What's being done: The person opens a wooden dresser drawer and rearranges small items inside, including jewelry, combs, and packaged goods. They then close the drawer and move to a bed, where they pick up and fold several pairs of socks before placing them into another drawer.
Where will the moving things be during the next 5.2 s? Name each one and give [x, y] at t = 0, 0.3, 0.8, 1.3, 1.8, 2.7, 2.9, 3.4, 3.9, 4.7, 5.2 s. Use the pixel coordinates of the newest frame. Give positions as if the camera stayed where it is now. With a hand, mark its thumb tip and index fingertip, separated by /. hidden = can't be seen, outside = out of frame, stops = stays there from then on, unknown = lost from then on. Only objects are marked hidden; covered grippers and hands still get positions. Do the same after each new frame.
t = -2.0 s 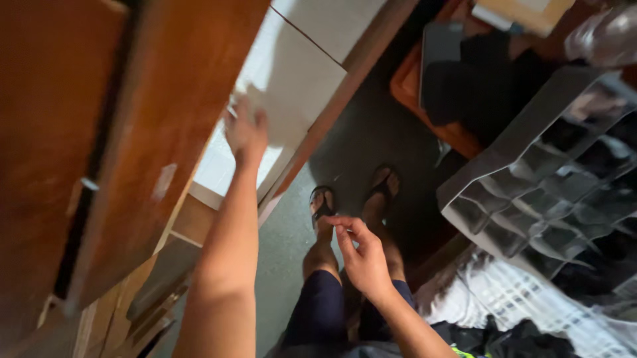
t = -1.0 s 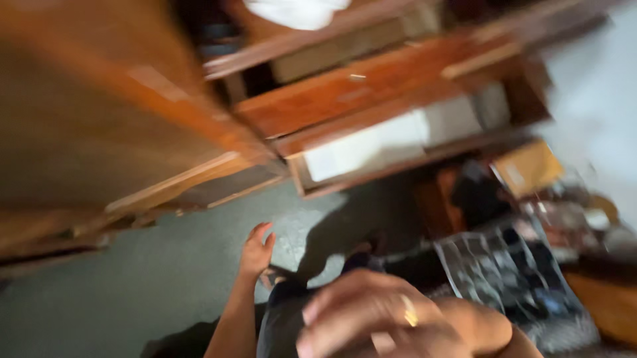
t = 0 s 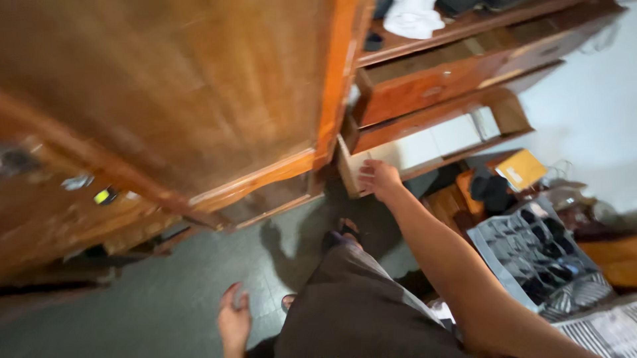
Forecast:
long wooden wardrobe drawer: [453, 107] [453, 107] [455, 107] [460, 113] [411, 148] [411, 148] [411, 148] hidden hidden hidden hidden
shallow wooden vanity drawer: hidden hidden hidden hidden hidden hidden hidden [114, 244] [114, 244] [108, 251] [98, 270]
left hand: [244, 291]/[236, 282] [347, 193]/[345, 176] [409, 136]/[402, 117] [404, 135]/[399, 139] [400, 158]/[394, 145] [228, 346]/[216, 346] [189, 335]/[180, 335] outside/[22, 350] outside/[21, 282] outside/[23, 265] outside/[21, 298]
right hand: [372, 162]/[366, 162] [452, 139]/[444, 139] [497, 87]/[495, 93] [497, 101]/[497, 102] [477, 133]/[464, 144] [278, 237]/[279, 238] [241, 242]/[243, 243] [120, 238]/[135, 237] [123, 225]/[130, 224] [140, 232]/[134, 231] [144, 265]/[133, 261]

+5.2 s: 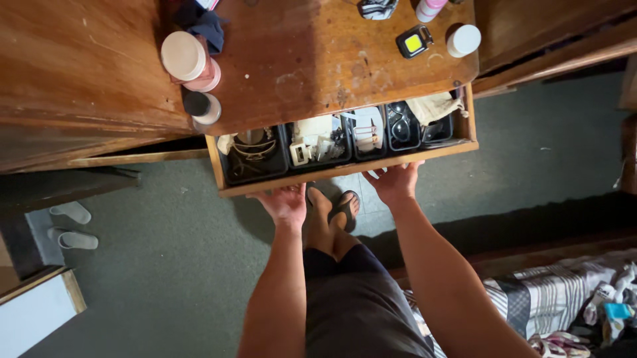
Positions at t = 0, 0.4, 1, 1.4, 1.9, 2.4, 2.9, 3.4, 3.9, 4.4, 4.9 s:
shallow wooden vanity drawer: [343, 147] [345, 146] [343, 156] [343, 155] [343, 157] [344, 162] stops
orange battery pack: hidden hidden [314, 126] [314, 126] [314, 126] [315, 126] [310, 135] [316, 151] stops
dark tray of scrunchies and hair clips: [255, 155] [255, 155] [255, 155] [255, 155] [255, 155] [255, 155] [255, 155] [255, 155] [255, 155] [259, 169] [259, 170]
left hand: [244, 194]/[277, 165] [260, 179]/[263, 173] [276, 205]/[272, 199] [278, 205]/[272, 202] [279, 208]/[269, 205] [327, 165]/[333, 138] [330, 179]/[328, 144] [295, 229]/[280, 211] [260, 229]/[247, 212] [214, 218]/[211, 202] [199, 220]/[199, 203]
right hand: [423, 156]/[388, 145] [419, 150]/[410, 150] [401, 180]/[393, 175] [398, 180]/[393, 176] [398, 180]/[391, 175] [419, 230]/[436, 225] [421, 247]/[434, 236] [367, 209]/[364, 196] [345, 192]/[344, 181] [288, 204]/[300, 205] [289, 199]/[300, 193]

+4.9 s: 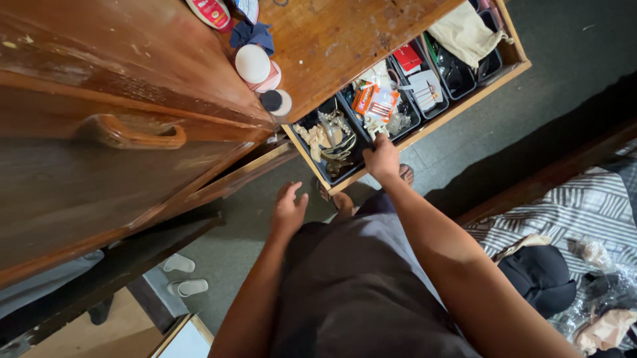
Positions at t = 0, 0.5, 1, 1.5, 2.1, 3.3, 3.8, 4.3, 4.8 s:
dark tray of scrunchies and hair clips: [331, 141] [338, 148] [373, 166] [326, 67] [311, 63] stops
dark tray of packets and odds and ends: [381, 109] [381, 109] [381, 109] [381, 109] [381, 109] [410, 124] [407, 34] [365, 10] [365, 10]
left hand: [306, 195]/[299, 183] [307, 163]/[297, 144] [324, 160]/[321, 142] [297, 181]/[290, 167] [351, 146]/[345, 142] [392, 153]/[387, 155] [393, 91]/[378, 85] [375, 144]/[365, 139] [418, 101]/[395, 91]
right hand: [369, 151]/[377, 143] [381, 163]/[376, 144] [415, 189]/[410, 169] [374, 99]/[369, 77] [433, 112]/[432, 113] [454, 148]/[446, 130] [465, 60]/[454, 40] [412, 32]/[400, 18] [500, 116]/[493, 118]

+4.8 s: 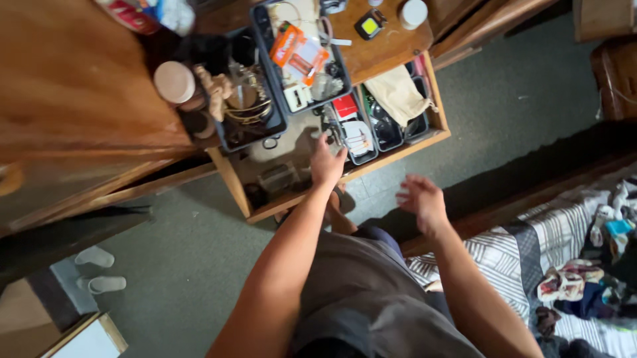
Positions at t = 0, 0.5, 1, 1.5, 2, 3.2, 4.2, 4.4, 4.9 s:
narrow tray with red card and hairpins: [352, 127] [350, 128] [361, 156] [386, 83] [373, 66] [359, 35] stops
left hand: [344, 147]/[325, 133] [342, 133]/[334, 122] [353, 165]/[351, 151] [375, 94]/[372, 81] [362, 84]/[359, 76] [321, 73]/[314, 60] [333, 98]/[331, 96] [361, 137]/[357, 134] [376, 136]/[366, 135]
right hand: [410, 179]/[407, 178] [419, 206]/[416, 201] [405, 179]/[396, 177] [419, 111]/[408, 103] [401, 83]/[393, 81] outside outside [441, 82]/[438, 83] [423, 126]/[427, 119]

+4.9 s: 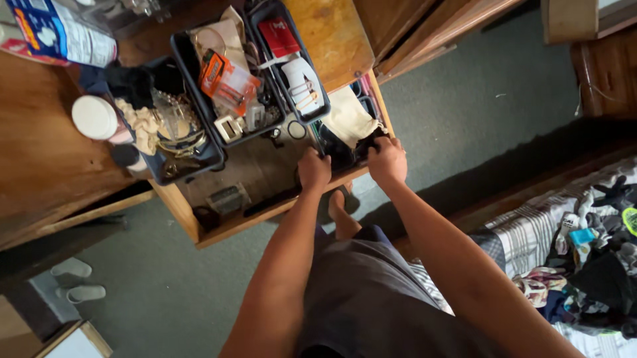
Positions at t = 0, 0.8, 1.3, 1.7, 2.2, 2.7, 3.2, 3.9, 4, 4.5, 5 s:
wooden comb: hidden [306, 122] [292, 161] [214, 69] [216, 79] stops
dark organizer tray with sunglasses: [336, 147] [336, 147] [336, 147] [336, 147] [339, 144] [337, 145] [336, 150] [377, 181] [377, 169] [339, 98] [334, 74]
cream drawstring pouch: [349, 117] [349, 117] [349, 117] [349, 117] [347, 111] [337, 109] [331, 114] [367, 131] [368, 117] [315, 33] [309, 16]
left hand: [329, 156]/[320, 155] [324, 129]/[321, 135] [302, 180]/[291, 169] [246, 89]/[203, 76] [335, 151]/[320, 142] [329, 149]/[325, 146] [326, 157]/[326, 149] [362, 189]/[359, 182] [363, 179]/[360, 173] [329, 107]/[330, 102] [327, 86]/[319, 88]
right hand: [372, 148]/[377, 141] [360, 169]/[359, 164] [368, 168]/[366, 164] [378, 155]/[377, 150] [351, 142]/[362, 109] [342, 129]/[345, 97] [331, 131]/[339, 104] [373, 163]/[386, 145] [376, 154]/[388, 131] [333, 71]/[346, 52] [337, 62]/[343, 37]

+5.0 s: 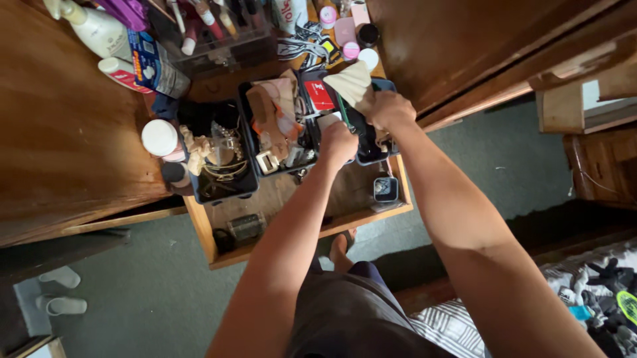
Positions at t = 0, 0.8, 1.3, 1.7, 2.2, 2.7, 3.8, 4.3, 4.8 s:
dark organizer tray with sunglasses: [366, 131] [356, 122] [358, 110] stops
small square gray container: [385, 189] [385, 189] [385, 189] [386, 187] [385, 186] [396, 161] [392, 124] stops
left hand: [356, 139]/[349, 139] [355, 166]/[353, 149] [380, 190]/[372, 184] [408, 138]/[403, 121] [396, 133]/[394, 131] [393, 119]/[392, 113] [335, 202]/[333, 198] [363, 154]/[355, 150] [367, 150]/[359, 152]
right hand: [369, 122]/[376, 104] [362, 112]/[372, 78] [424, 225]/[423, 222] [403, 183]/[403, 179] [377, 200]/[382, 197] [391, 181]/[391, 175] [407, 156]/[420, 145] [422, 249]/[429, 243] [410, 239]/[415, 231]

